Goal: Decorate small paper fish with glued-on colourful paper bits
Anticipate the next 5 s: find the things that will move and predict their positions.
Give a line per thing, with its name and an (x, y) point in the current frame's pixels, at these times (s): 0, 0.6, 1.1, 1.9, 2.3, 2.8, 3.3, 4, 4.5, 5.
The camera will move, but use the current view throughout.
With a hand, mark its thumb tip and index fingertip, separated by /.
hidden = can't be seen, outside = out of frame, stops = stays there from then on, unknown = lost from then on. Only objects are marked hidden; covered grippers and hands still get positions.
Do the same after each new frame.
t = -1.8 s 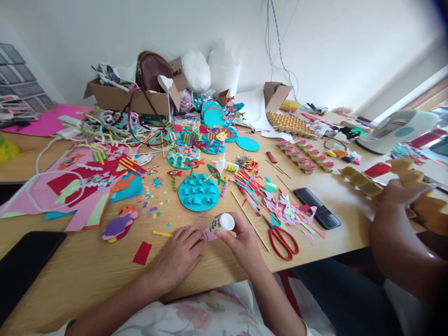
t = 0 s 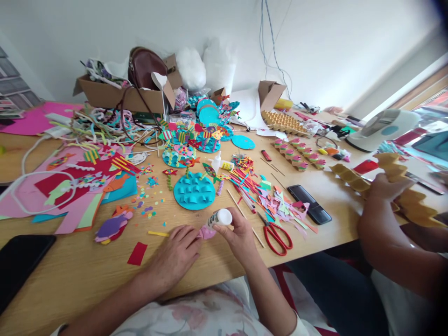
white glue bottle with dark-printed label: (220, 218) (216, 220) (228, 219) (227, 225) (226, 226) (228, 223) (222, 219) (219, 222) (217, 221) (227, 220)
right hand: (213, 224)/(218, 223) (211, 225)/(216, 223) (221, 224)/(225, 221) (221, 231)/(224, 225) (221, 232)/(223, 226) (221, 228)/(224, 225) (215, 223)/(221, 222) (212, 227)/(217, 225) (211, 226)/(217, 223) (222, 226)/(226, 222)

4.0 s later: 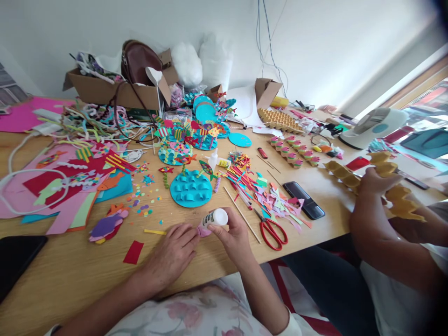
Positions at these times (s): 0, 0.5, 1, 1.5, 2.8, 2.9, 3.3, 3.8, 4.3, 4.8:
white glue bottle with dark-printed label: (215, 218) (213, 218) (224, 217) (228, 216) (218, 223) (220, 225) (219, 221) (220, 215) (227, 215) (216, 217)
right hand: (208, 224)/(213, 222) (207, 222)/(213, 220) (218, 223)/(222, 219) (220, 222)/(224, 218) (211, 229)/(216, 225) (213, 230)/(217, 225) (213, 228)/(216, 222) (213, 221)/(218, 216) (218, 221)/(221, 214) (209, 224)/(213, 218)

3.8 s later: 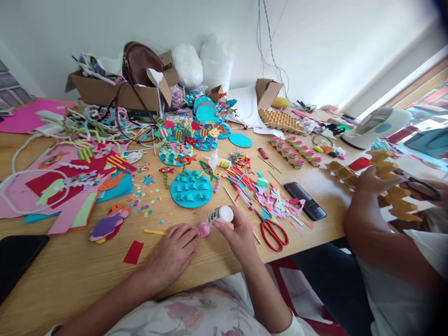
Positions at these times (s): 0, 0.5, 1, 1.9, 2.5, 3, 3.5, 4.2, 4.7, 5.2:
white glue bottle with dark-printed label: (221, 216) (227, 216) (216, 218) (228, 223) (219, 228) (221, 226) (224, 222) (215, 218) (215, 218) (231, 218)
right hand: (213, 222)/(218, 217) (218, 222)/(222, 214) (209, 224)/(213, 219) (220, 230)/(224, 220) (211, 235)/(215, 226) (212, 234)/(216, 224) (215, 229)/(220, 221) (208, 225)/(213, 220) (209, 225)/(214, 218) (224, 224)/(228, 217)

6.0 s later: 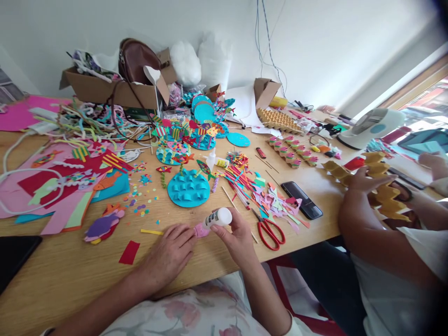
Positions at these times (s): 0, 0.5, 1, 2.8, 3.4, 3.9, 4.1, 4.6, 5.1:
white glue bottle with dark-printed label: (218, 217) (235, 206) (216, 206) (222, 139) stops
left hand: (190, 248)/(200, 240) (190, 246)/(200, 241) (209, 227)/(210, 207) (180, 214)/(189, 208) (182, 220)/(192, 214) (186, 226)/(197, 221) (188, 229)/(199, 224) stops
right hand: (212, 225)/(216, 219) (244, 205)/(241, 203) (223, 209)/(217, 207) (220, 145)/(222, 143) (247, 171)/(248, 170) (241, 177)/(242, 174) (234, 173)/(234, 169) unknown

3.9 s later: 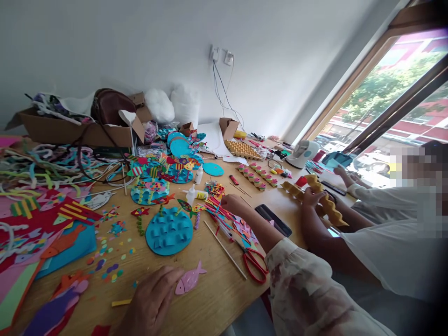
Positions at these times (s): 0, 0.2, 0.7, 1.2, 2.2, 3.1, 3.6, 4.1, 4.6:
left hand: (173, 285)/(184, 274) (175, 288)/(187, 277) (177, 287)/(188, 277) (174, 288)/(187, 280) (175, 287)/(189, 280) (165, 276)/(178, 269) (167, 278)/(181, 271) (169, 278)/(182, 271) (171, 278)/(184, 273)

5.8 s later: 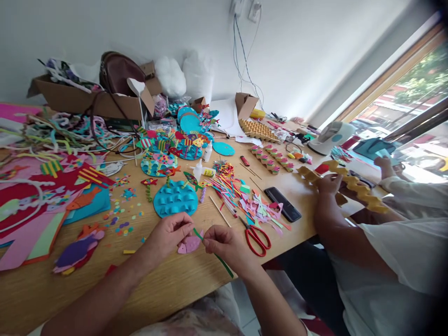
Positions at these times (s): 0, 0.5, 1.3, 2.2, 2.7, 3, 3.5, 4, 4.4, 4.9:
thin green paper strip: (212, 251) (203, 268) (196, 264) stops
left hand: (196, 225)/(191, 232) (191, 235)/(187, 240) (186, 236)/(185, 242) (186, 236)/(185, 242) (186, 235)/(185, 242) (185, 236)/(185, 242) (185, 236)/(185, 241) (181, 238)/(189, 241) (184, 251)/(191, 254) (185, 262)/(193, 258)
right hand: (202, 242)/(205, 245) (200, 266)/(200, 261) (197, 269)/(188, 266) stops

